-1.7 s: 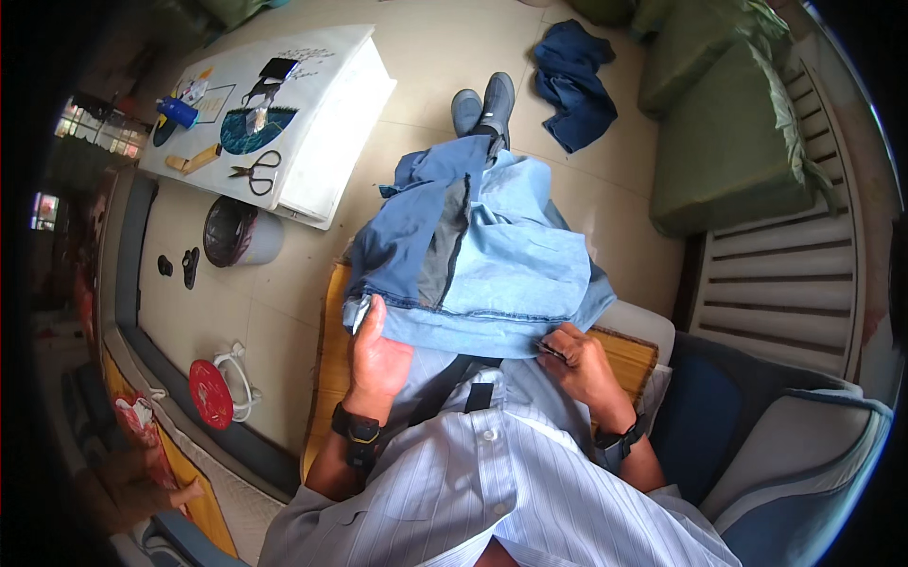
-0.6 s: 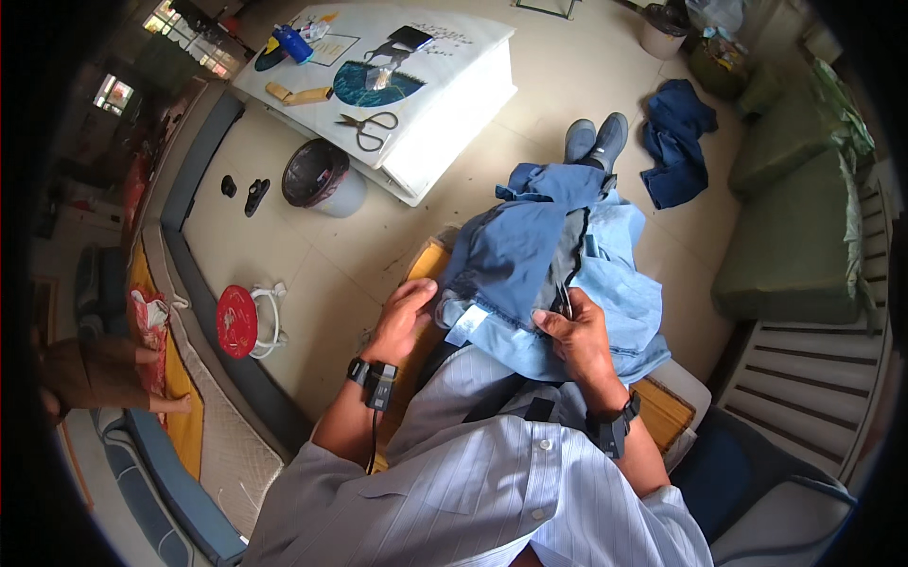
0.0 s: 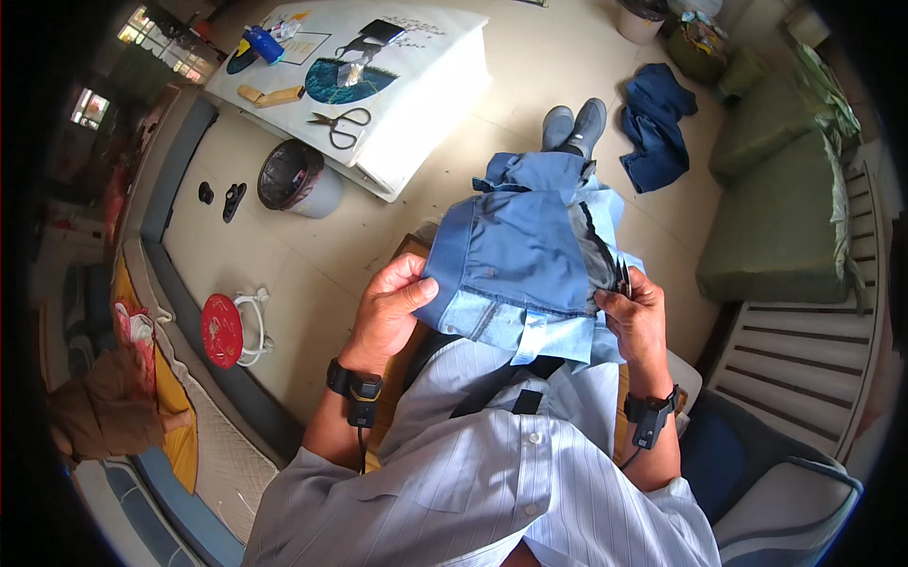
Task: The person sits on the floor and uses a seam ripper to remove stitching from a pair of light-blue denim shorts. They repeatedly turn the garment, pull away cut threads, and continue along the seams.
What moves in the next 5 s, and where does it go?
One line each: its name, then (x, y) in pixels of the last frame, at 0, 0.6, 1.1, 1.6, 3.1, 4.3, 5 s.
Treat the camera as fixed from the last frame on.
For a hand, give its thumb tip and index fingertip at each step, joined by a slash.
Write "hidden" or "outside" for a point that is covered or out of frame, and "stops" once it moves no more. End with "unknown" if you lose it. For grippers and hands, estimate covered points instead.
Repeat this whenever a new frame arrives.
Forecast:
light-blue denim shorts: (528, 262) (540, 262) (559, 258) (564, 257) (572, 254) (557, 256) (554, 250)
small black thread snips: (624, 279) (641, 275) (647, 280) (641, 285) (540, 307) (557, 307) (557, 301)
left hand: (432, 282)/(435, 279) (456, 316)/(469, 270) (486, 326)/(493, 310) (503, 326)/(500, 314) (513, 318)/(511, 297) (477, 238)/(477, 242) (469, 234)/(472, 235)
right hand: (601, 296)/(614, 295) (619, 286)/(633, 282) (628, 287)/(639, 286) (626, 286)/(631, 291) (538, 323)/(547, 302) (550, 312)/(552, 308) (551, 307)/(552, 302)

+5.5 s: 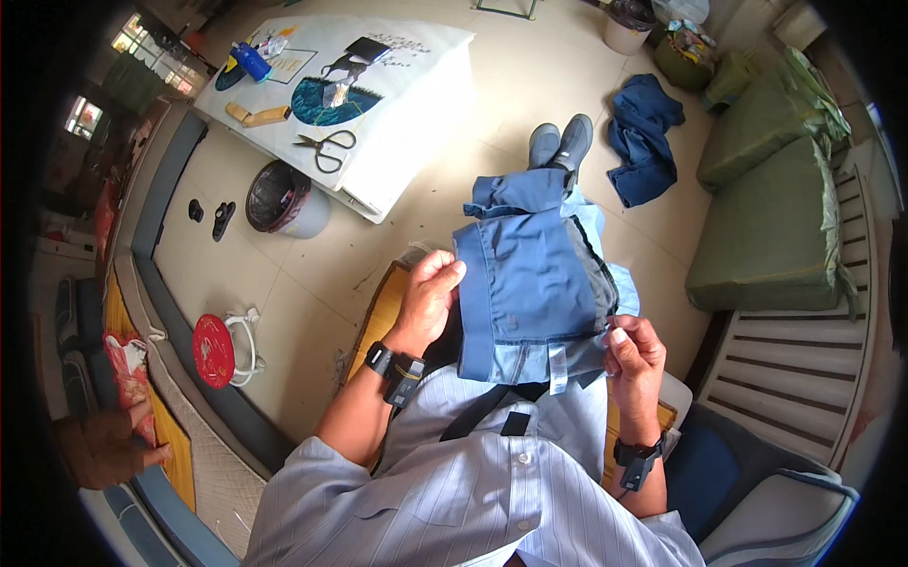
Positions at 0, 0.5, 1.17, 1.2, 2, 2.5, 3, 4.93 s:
light-blue denim shorts: (536, 283) (544, 290) (561, 273) (562, 273) (564, 274) (563, 276) (540, 282) (582, 314)
small black thread snips: (614, 329) (609, 331) (555, 306) (554, 306) (557, 299) (564, 302) (606, 304) (774, 367)
left hand: (460, 263)/(457, 267) (475, 292)/(475, 283) (512, 270)/(521, 256) (513, 274)/(522, 258) (531, 297)/(529, 267) (531, 297)/(530, 266) (483, 247)/(496, 227) (406, 238)/(440, 218)
right hand: (617, 332)/(613, 323) (608, 339)/(607, 331) (548, 323)/(559, 308) (546, 322)/(559, 306) (555, 318)/(568, 299) (561, 317)/(569, 306) (594, 311)/(607, 300) (759, 379)/(764, 375)

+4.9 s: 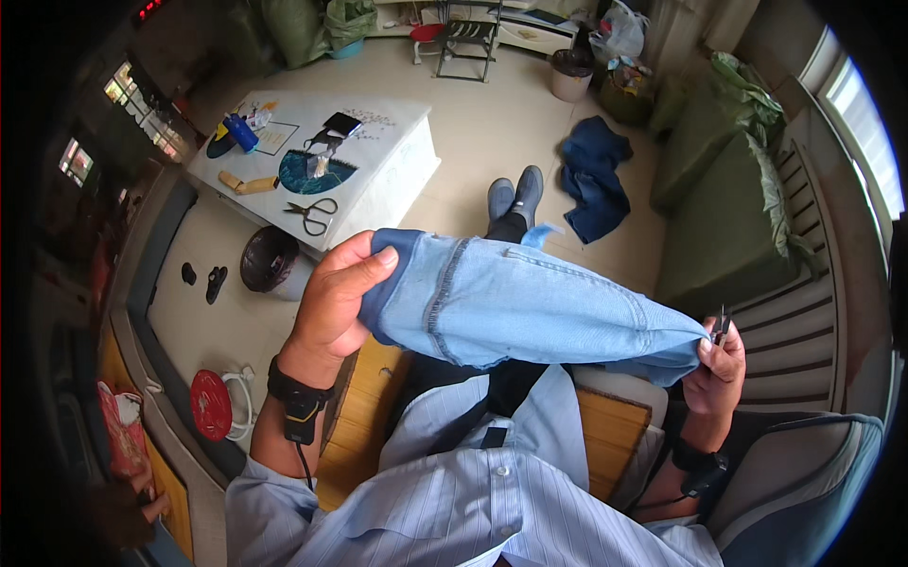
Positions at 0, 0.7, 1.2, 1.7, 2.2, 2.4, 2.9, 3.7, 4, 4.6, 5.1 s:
light-blue denim shorts: (518, 302) (504, 323) (521, 318) (516, 325) (518, 333) (516, 333) (513, 329) (515, 331) (513, 331) (515, 325) (518, 322)
small black thread snips: (719, 329) (642, 302) (644, 311) (650, 296) (647, 320) (643, 320) (637, 330) (570, 380) (555, 396) (559, 409) (570, 382)
left hand: (386, 255)/(408, 243) (388, 290)/(395, 284) (484, 335)/(485, 308) (482, 390)/(485, 381) (479, 405)/(492, 387) (483, 405)/(493, 387) (509, 383)/(512, 367) (509, 389)/(510, 395) (510, 403)/(515, 409) (519, 359)/(538, 362) (521, 367)/(527, 351)
right hand: (707, 342)/(712, 339) (630, 316)/(637, 316) (632, 324)/(640, 325) (639, 309)/(645, 312) (634, 332)/(638, 329) (629, 325)/(632, 325) (624, 331)/(623, 338) (562, 386)/(561, 389) (549, 404)/(553, 384) (543, 416)/(545, 407) (578, 389)/(565, 387)

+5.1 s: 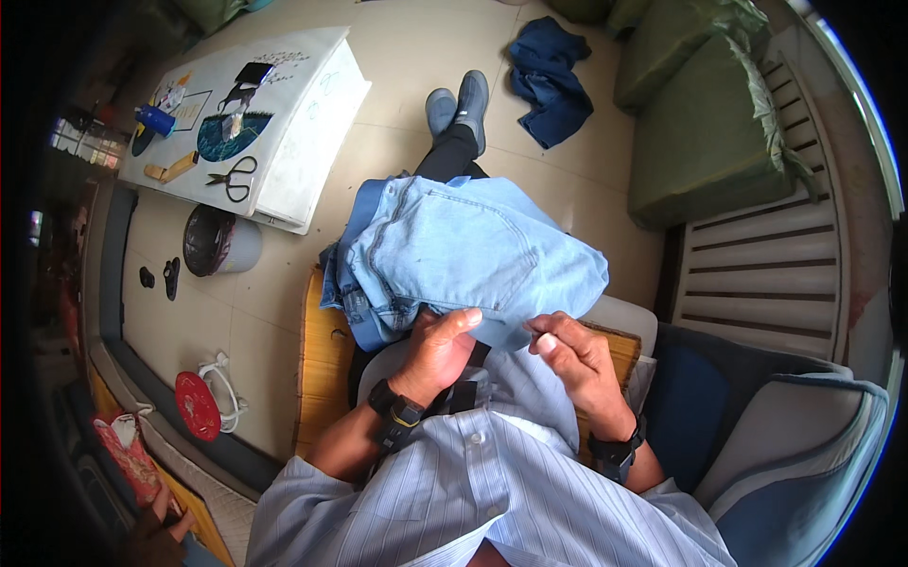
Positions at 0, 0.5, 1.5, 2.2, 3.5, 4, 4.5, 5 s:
light-blue denim shorts: (461, 258) (463, 262) (461, 264) (461, 263) (459, 261) (443, 262) (454, 262) (457, 262)
small black thread snips: (533, 330) (518, 331) (507, 331) (525, 328) (516, 322) (513, 303) (529, 323) (516, 319)
right hand: (544, 339)/(529, 335) (518, 352)/(525, 328) (513, 346)/(517, 328) (522, 340)/(527, 327) (516, 337)/(523, 324) (509, 318)/(514, 309) (527, 335)/(534, 321) (522, 336)/(528, 318)

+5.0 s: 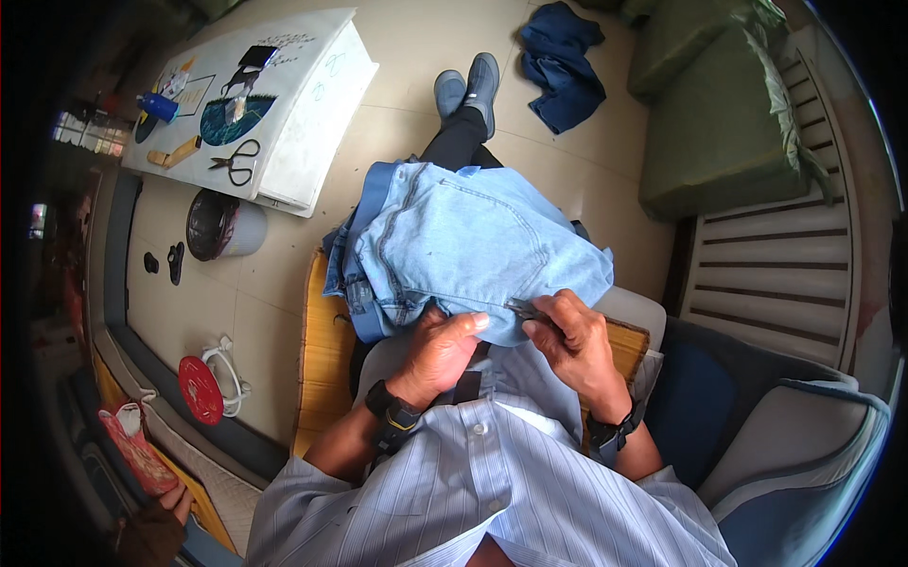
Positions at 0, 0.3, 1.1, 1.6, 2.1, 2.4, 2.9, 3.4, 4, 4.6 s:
light-blue denim shorts: (465, 248) (456, 249) (450, 244) (447, 256) stops
small black thread snips: (525, 309) (529, 291) (471, 299) (462, 304) (460, 302) (458, 300) (458, 301) (489, 282) (475, 300) (476, 312)
left hand: (480, 320)/(486, 289) (471, 325)/(487, 315) (401, 293)/(413, 268) (413, 318)/(416, 278) (411, 319)/(416, 276) (411, 319)/(415, 275) (409, 319)/(416, 276) (407, 317)/(413, 274) (399, 318)/(420, 281) (399, 308)/(425, 277)
right hand: (530, 327)/(538, 309) (523, 306)/(530, 295) (470, 315)/(476, 301) (466, 324)/(471, 300) (464, 322)/(469, 300) (463, 321)/(467, 299) (463, 320)/(466, 298) (485, 304)/(486, 294) (458, 329)/(472, 307) (474, 334)/(482, 311)

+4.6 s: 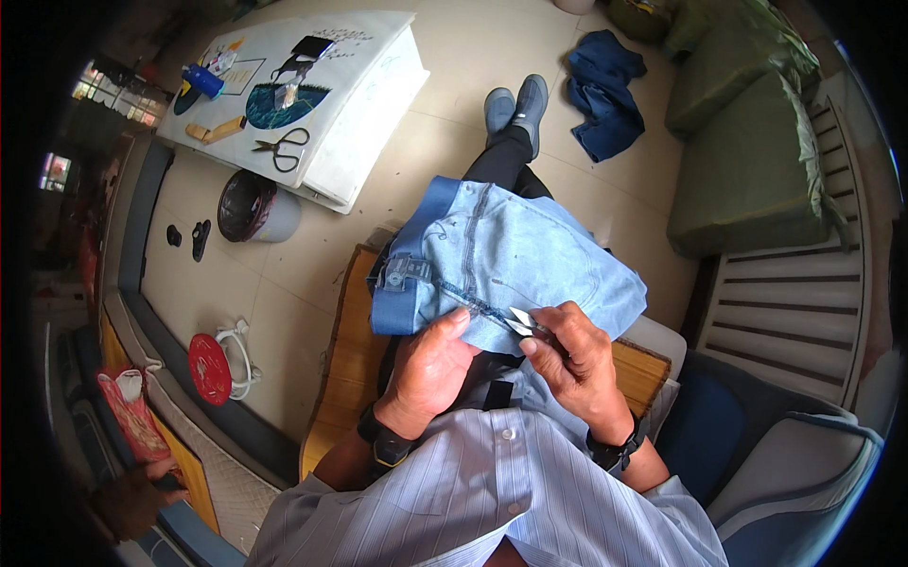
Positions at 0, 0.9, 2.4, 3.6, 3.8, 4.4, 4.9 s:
left hand: (454, 312)/(479, 286) (457, 308)/(481, 284) (461, 328)/(479, 311) (473, 332)/(481, 309) (472, 332)/(480, 307) (485, 328)/(495, 310) (485, 333)/(494, 320)

